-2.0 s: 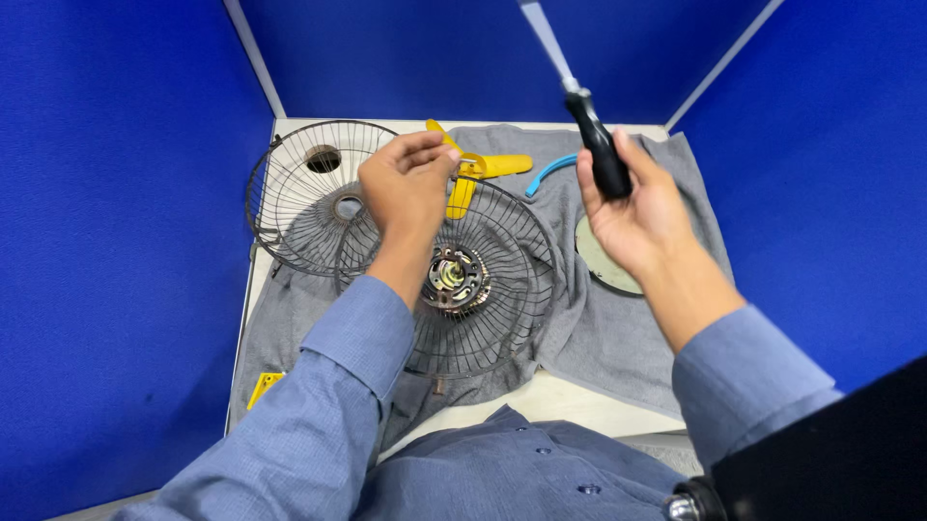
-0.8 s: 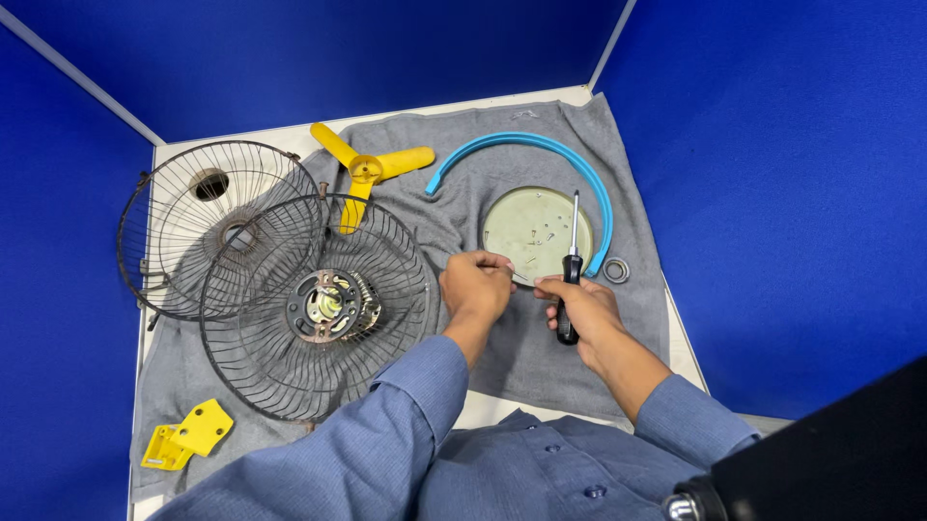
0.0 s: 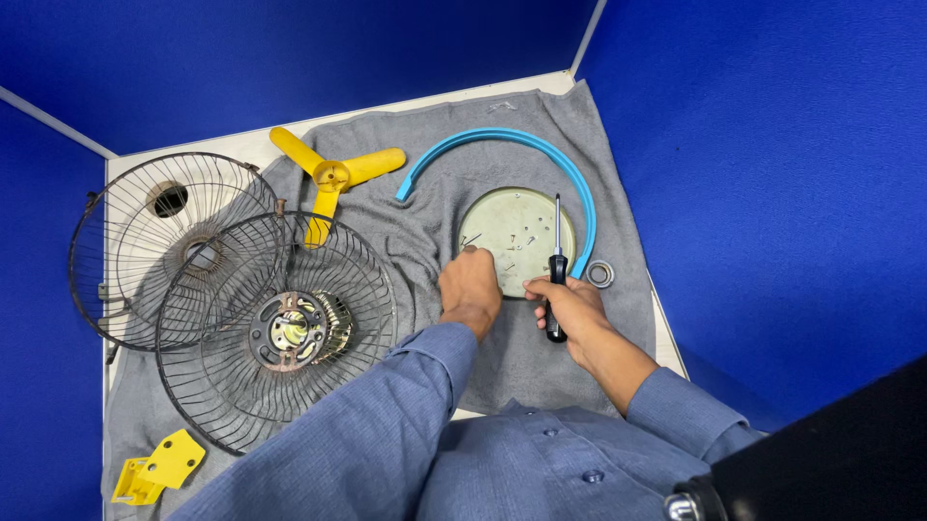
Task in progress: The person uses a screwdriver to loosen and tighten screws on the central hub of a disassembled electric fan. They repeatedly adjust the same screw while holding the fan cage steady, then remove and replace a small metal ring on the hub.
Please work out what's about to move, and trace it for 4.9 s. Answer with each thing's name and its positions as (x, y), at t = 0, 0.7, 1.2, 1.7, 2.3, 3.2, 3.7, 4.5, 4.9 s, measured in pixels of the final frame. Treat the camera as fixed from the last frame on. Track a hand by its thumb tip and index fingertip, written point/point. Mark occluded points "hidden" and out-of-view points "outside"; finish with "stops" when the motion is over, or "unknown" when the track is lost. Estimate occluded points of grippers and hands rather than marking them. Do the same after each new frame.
black-handled screwdriver: (558, 265) (568, 227) (527, 239) (458, 260) (387, 251) (319, 284) (349, 298) stops
wire fan cage with motor hub: (287, 331) (287, 331) (287, 331) (287, 331) (287, 331) (287, 331) (325, 353) (331, 349) (331, 347)
small metal screw: hidden (500, 286) (462, 292) (421, 299) (361, 284) (284, 294) hidden hidden hidden
left hand: (484, 281)/(484, 271) (490, 288)/(493, 278) (465, 307)/(462, 297) (413, 298)/(411, 299) (358, 284)/(363, 284) (273, 292)/(278, 293) (265, 323)/(269, 324) (274, 332)/(274, 334) (273, 332)/(273, 334)
right hand: (529, 285)/(532, 286) (550, 252)/(560, 254) (519, 264)/(527, 264) (437, 289)/(438, 288) (362, 290)/(365, 278) (318, 319)/(328, 312) (355, 340)/(368, 303) (362, 325)/(366, 291) (362, 321)/(365, 285)

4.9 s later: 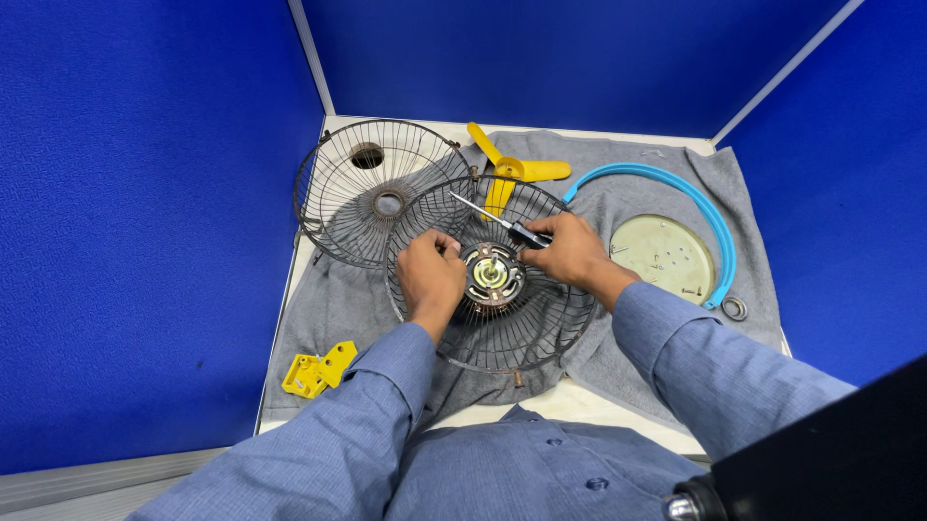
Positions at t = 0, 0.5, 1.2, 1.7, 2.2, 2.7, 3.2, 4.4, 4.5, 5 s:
black-handled screwdriver: (516, 230) (514, 232) (513, 231) (508, 227) (505, 225) (506, 227) (507, 227) (587, 204) stops
small metal screw: hidden hidden hidden hidden hidden (460, 245) (427, 207) hidden hidden hidden
left hand: (455, 245)/(451, 248) (452, 245)/(451, 249) (451, 244)/(449, 247) (452, 253)/(449, 256) (454, 257)/(451, 260) (454, 237)/(456, 239) (413, 206)/(419, 202) (405, 238)/(385, 251) stops
right hand: (524, 257)/(528, 229) (521, 259)/(524, 230) (520, 257)/(523, 233) (518, 252)/(516, 226) (518, 251)/(513, 227) (520, 253)/(516, 225) (521, 253)/(516, 229) (575, 228)/(591, 219) stops

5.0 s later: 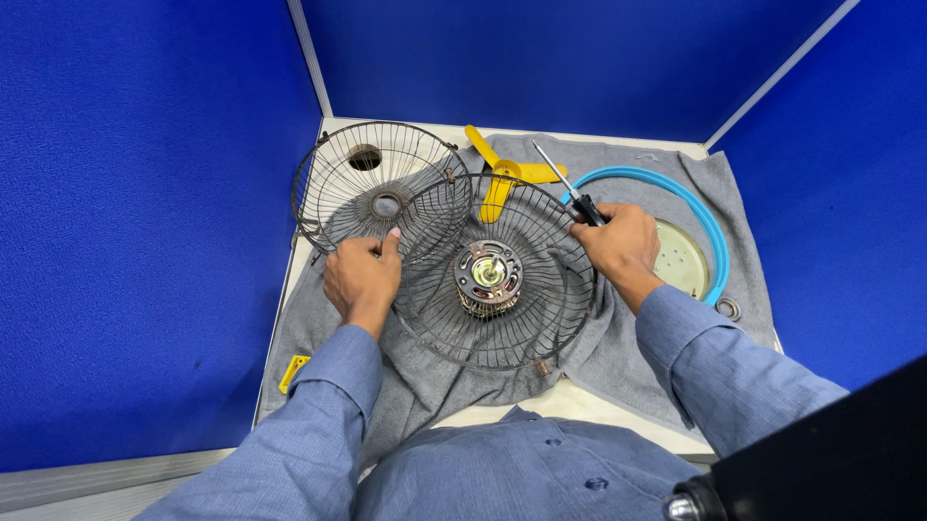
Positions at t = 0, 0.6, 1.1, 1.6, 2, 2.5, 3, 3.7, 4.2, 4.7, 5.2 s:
black-handled screwdriver: (582, 203) (586, 202) (588, 203) (586, 208) (586, 210) (588, 212) (601, 196) (488, 183) (478, 188) (507, 178) (477, 223)
small metal screw: hidden hidden hidden hidden hidden hidden hidden (470, 213) (466, 212) (468, 234) (470, 252)
left hand: (397, 232)/(385, 250) (401, 237)/(391, 262) (400, 232)/(394, 259) (398, 225)/(388, 251) (401, 226)/(390, 249) (403, 229)/(392, 251) (369, 175)/(375, 208) (387, 160)/(477, 172) (399, 163)/(488, 176) (450, 229)/(452, 227) (466, 262)/(461, 244)
right hand: (572, 228)/(582, 221) (576, 226)/(586, 217) (577, 228)/(589, 222) (575, 232)/(590, 225) (576, 233)/(589, 229) (578, 235)/(592, 230) (585, 212)/(607, 202) (476, 215)/(479, 204) (473, 213)/(481, 204) (494, 211)/(496, 213) (484, 253)/(488, 246)

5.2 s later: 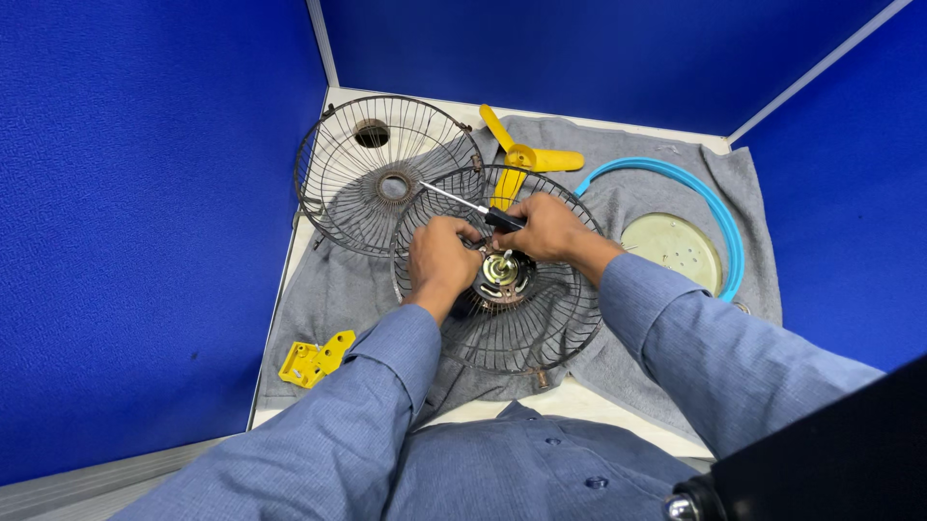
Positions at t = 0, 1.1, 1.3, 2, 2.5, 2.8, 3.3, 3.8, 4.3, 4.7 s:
black-handled screwdriver: (492, 216) (485, 220) (486, 219) (522, 172) (530, 201) (526, 211) (521, 206) (519, 204) (503, 203) (501, 203)
right hand: (498, 246)/(502, 239) (498, 249)/(502, 236) (500, 245)/(505, 232) (542, 184)/(548, 153) (549, 197)/(546, 176) (543, 210)/(539, 185) (537, 206)/(531, 180) (545, 204)/(524, 180) (511, 198)/(505, 159) (501, 204)/(486, 137)

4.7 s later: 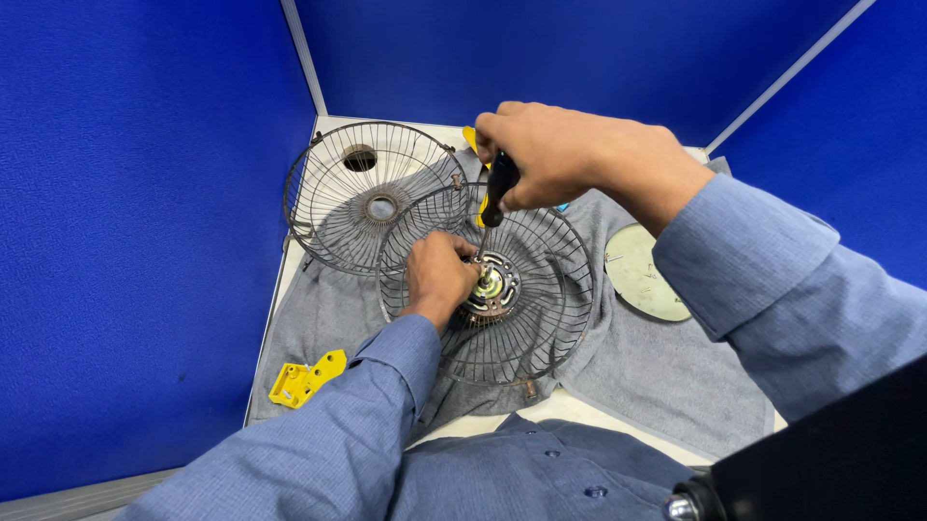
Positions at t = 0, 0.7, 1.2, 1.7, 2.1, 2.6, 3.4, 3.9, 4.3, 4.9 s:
right hand: (493, 213)/(476, 151) (496, 194)/(476, 167) (479, 194)/(487, 176) (469, 179)/(514, 174) (491, 194)/(495, 180) (499, 197)/(471, 165) (479, 183)/(514, 176) (472, 188)/(497, 174) (497, 201)/(505, 186) (504, 170)/(478, 152)

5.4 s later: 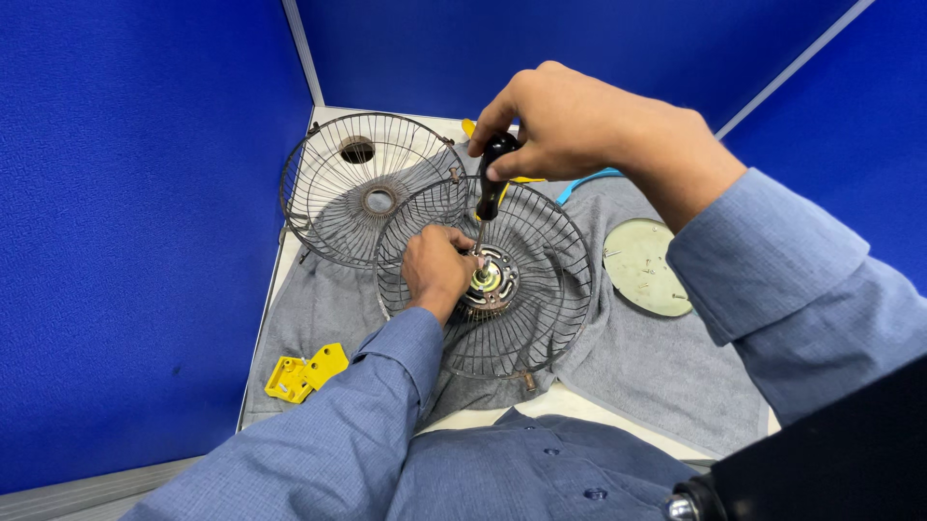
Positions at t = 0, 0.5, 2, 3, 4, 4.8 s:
right hand: (496, 178)/(477, 150) (480, 181)/(485, 142) (507, 203)/(492, 173) (512, 200)/(492, 160) (521, 187)/(510, 159) (509, 199)/(487, 174)

